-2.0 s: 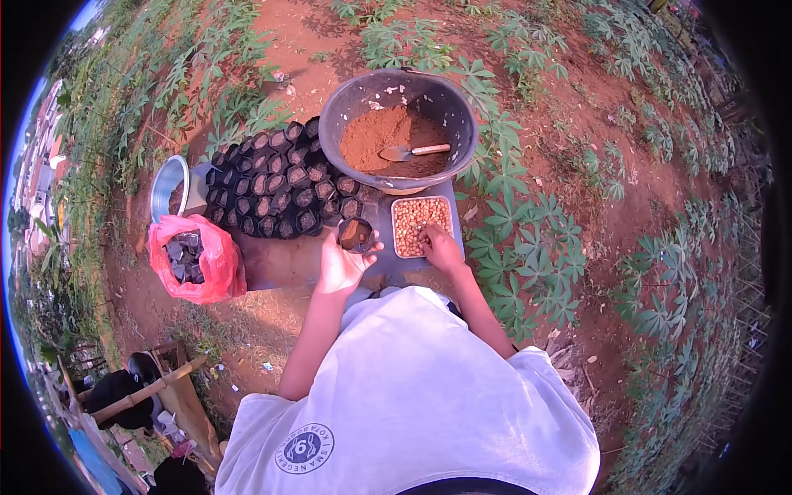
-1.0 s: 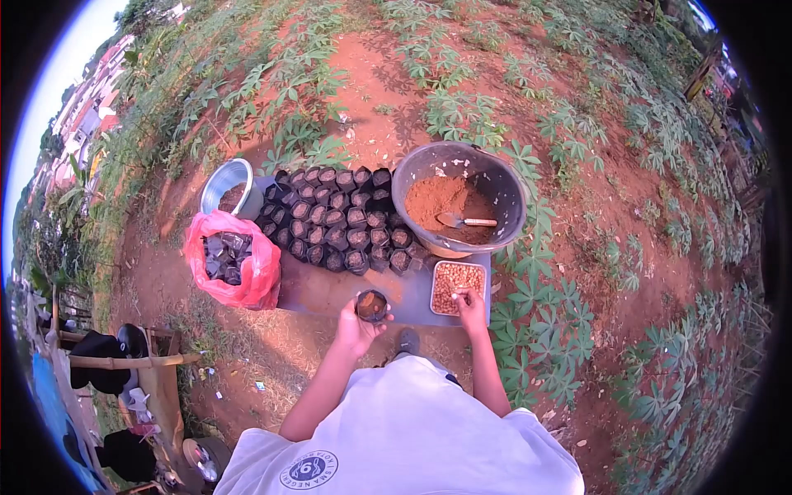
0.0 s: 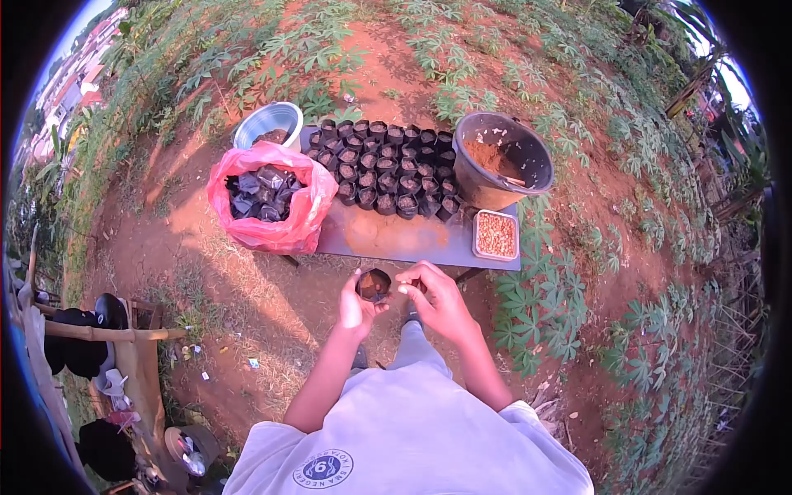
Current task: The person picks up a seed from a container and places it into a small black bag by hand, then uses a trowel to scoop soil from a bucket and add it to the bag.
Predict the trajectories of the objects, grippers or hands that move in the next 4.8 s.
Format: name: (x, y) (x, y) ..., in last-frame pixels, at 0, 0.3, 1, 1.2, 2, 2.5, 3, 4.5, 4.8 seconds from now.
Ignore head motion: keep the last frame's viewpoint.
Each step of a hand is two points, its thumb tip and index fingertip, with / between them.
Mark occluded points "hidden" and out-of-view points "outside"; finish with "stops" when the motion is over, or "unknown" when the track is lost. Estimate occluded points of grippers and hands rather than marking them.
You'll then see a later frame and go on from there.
small black planting bag: (374, 285) (377, 315) (364, 308) (374, 291) (450, 219) (459, 211) (478, 202) stops
metal trowel with wooden handle: (506, 178) (506, 178) (506, 178) (506, 178) (504, 176) (493, 184) (490, 185) (501, 153) (510, 183)
small seed: (398, 280) (378, 310) hidden hidden hidden hidden hidden hidden hidden
left hand: (354, 272)/(379, 275) (360, 299)/(384, 303) (349, 293)/(374, 297) (357, 276)/(382, 281) (438, 211)/(455, 211) (446, 203)/(464, 202) (465, 195)/(483, 194) (462, 204)/(480, 206) (464, 200)/(482, 199)
right hand: (406, 291)/(403, 282) (394, 324)/(386, 311) (387, 331)/(386, 292) (420, 295)/(421, 261) (525, 168)/(525, 164) (506, 178)/(511, 175) (507, 178)/(510, 177) (522, 156)/(525, 151) (531, 177)/(533, 170)

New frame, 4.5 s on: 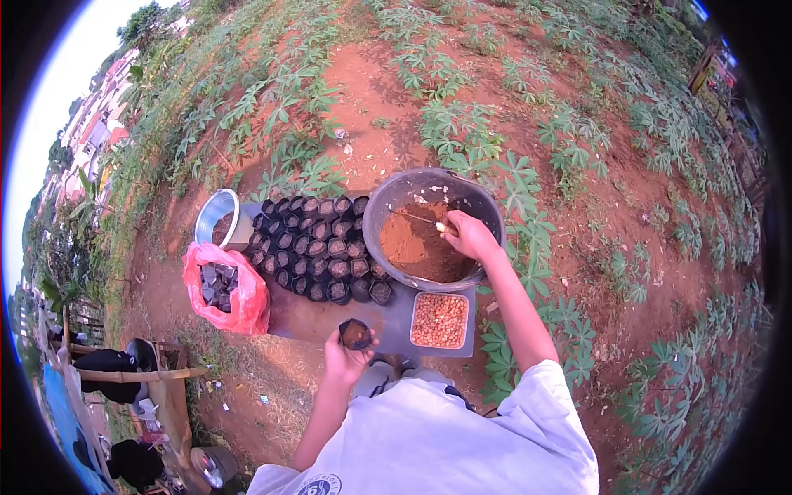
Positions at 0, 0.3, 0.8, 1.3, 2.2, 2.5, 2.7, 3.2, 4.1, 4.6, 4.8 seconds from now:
small black planting bag: (355, 334) (360, 327) (353, 329) (347, 334) (352, 332) (355, 330) (352, 327) (335, 315) (205, 305) (189, 282) (188, 270)
metal trowel with wooden handle: (434, 224) (440, 268) (448, 226) (440, 265) (450, 246) (451, 249) (452, 270) (452, 253) (274, 277) (239, 243) (232, 229)
left hand: (341, 326)/(362, 327) (346, 319)/(367, 317) (339, 321)/(359, 319) (334, 327)/(353, 326) (340, 324)/(359, 324) (342, 322)/(361, 321) (339, 320)/(359, 319) (321, 306)/(341, 306) (199, 298)/(207, 298) (184, 278)/(192, 276) (182, 267)/(191, 263)
right hand: (446, 237)/(451, 227) (449, 271)/(455, 259) (463, 242)/(468, 233) (451, 270)/(451, 259) (471, 256)/(467, 248) (471, 254)/(478, 250) (468, 268)/(472, 263) (474, 258)/(475, 250) (271, 300)/(275, 286) (231, 261)/(234, 254) (225, 244)/(225, 238)

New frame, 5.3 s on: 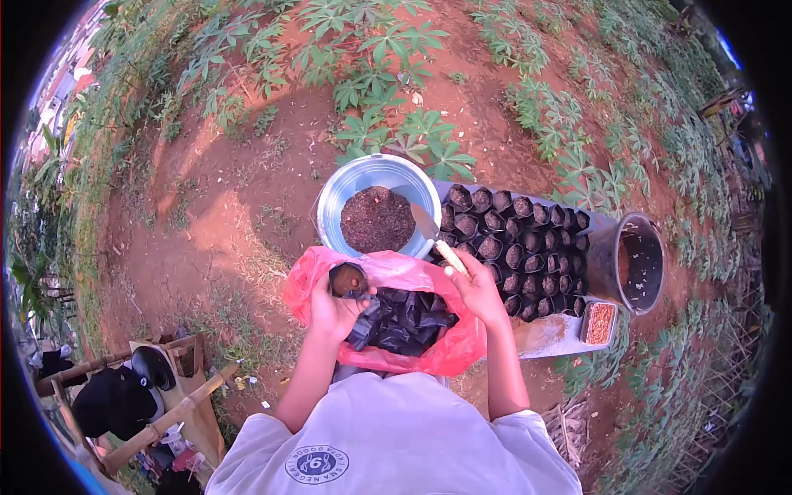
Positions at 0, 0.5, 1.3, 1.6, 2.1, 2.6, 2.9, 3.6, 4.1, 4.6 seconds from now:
small black planting bag: (348, 281) (290, 264) (286, 258) (275, 262) (274, 264) (272, 269) (266, 274) stops
metal trowel with wooden handle: (437, 243) (361, 225) (363, 233) (365, 230) (381, 224) (372, 236) (363, 237) (376, 229) (382, 219) (374, 225)
left hand: (328, 270)/(356, 269) (278, 250)/(298, 253) (274, 245)/(298, 249) (263, 249)/(286, 252) (262, 252)/(285, 255) (258, 255)/(282, 259) (251, 261)/(275, 264) (246, 267)/(269, 266) stops
right hand: (449, 269)/(448, 249) (388, 239)/(385, 223) (380, 255)/(378, 235) (383, 244)/(381, 235) (393, 228)/(397, 223) (389, 247)/(392, 241) (384, 244)/(384, 238) (393, 231)/(392, 228) (400, 224)/(395, 218) (392, 228)/(393, 226)

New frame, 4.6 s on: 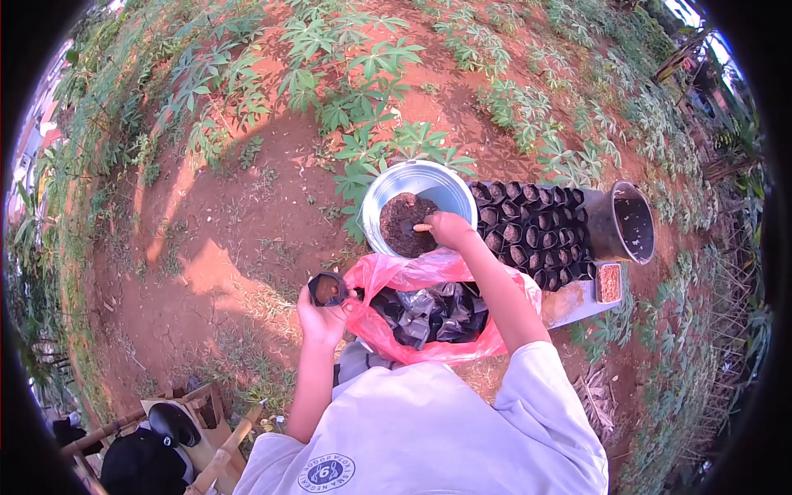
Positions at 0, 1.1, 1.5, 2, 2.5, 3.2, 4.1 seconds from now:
small black planting bag: (327, 290) (317, 295) (316, 295) (315, 295) (314, 293) (313, 292) (339, 274)
metal trowel with wooden handle: (415, 228) (422, 230) (422, 230) (423, 224) (423, 221) (414, 232) (446, 216)
right hand: (432, 227)/(432, 226) (444, 230)/(441, 227) (442, 232)/(441, 229) (441, 229)/(443, 224) (442, 227)/(443, 221) (435, 233)/(435, 229) (472, 228)/(466, 218)

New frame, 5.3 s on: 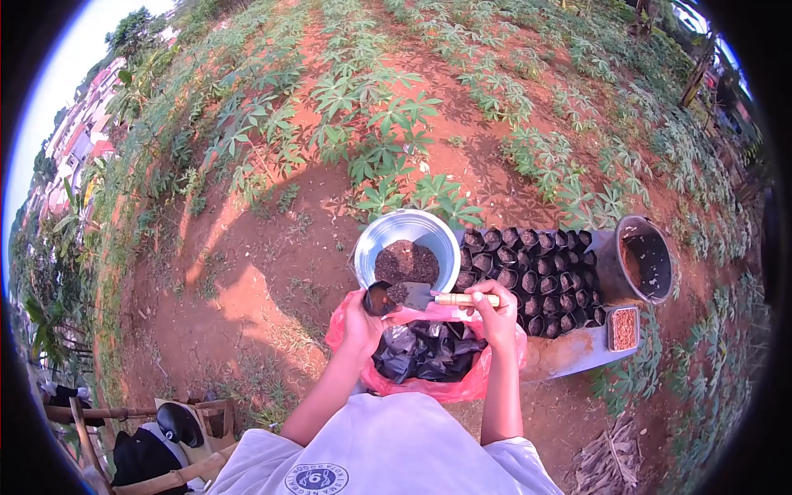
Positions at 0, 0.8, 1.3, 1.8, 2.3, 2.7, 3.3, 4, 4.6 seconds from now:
small black planting bag: (380, 299) (356, 273) (352, 276) (341, 283) (354, 287) (355, 283) (356, 276) stops
metal trowel with wooden handle: (434, 297) (353, 263) (366, 269) (401, 256) (414, 254) (415, 260) (407, 271) stops
left hand: (362, 288)/(386, 287) (343, 261)/(352, 262) (338, 262)/(356, 269) (328, 270)/(348, 276) (341, 277)/(360, 278) unknown
right hand: (473, 292)/(470, 293) (372, 260)/(380, 261) (389, 269)/(397, 274) (416, 270)/(419, 262) (424, 260)/(430, 259) (421, 265)/(429, 269) (424, 267)/(429, 271) (428, 265)/(434, 273) (431, 264)/(437, 272)

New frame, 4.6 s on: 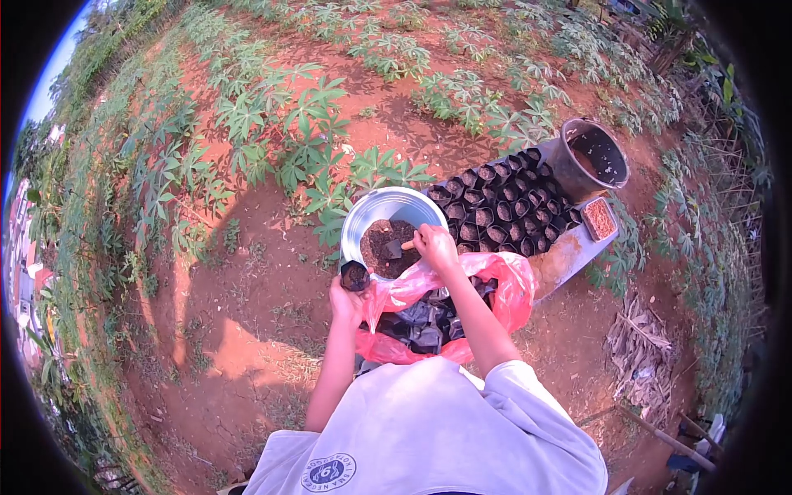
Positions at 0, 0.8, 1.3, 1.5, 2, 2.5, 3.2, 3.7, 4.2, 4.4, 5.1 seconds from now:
small black planting bag: (354, 276) (354, 273) (342, 277) (333, 280) (342, 274) (368, 266) (399, 239) (383, 280) (388, 271) (388, 270) (362, 265)
metal trowel with wooden handle: (402, 246) (396, 256) (394, 247) (390, 240) (410, 236) (432, 239) (459, 223) (455, 246) (426, 260) (410, 259) (405, 245)
left hand: (339, 274)/(359, 265) (337, 273)/(359, 263) (329, 277)/(347, 268) (319, 279)/(339, 269) (324, 269)/(347, 265) (350, 262)/(371, 255) (380, 233)/(400, 226) (365, 271)/(386, 268) (369, 262)/(387, 258) (368, 262)/(387, 259) (342, 261)/(363, 258)
right hand: (419, 233)/(428, 237) (413, 252)/(417, 247) (416, 244)/(416, 241) (414, 238)/(414, 234) (437, 242)/(437, 238) (463, 246)/(464, 241) (494, 227)/(493, 225) (497, 242)/(494, 240) (458, 254)/(461, 253) (434, 261)/(439, 254) (435, 256)/(441, 251)

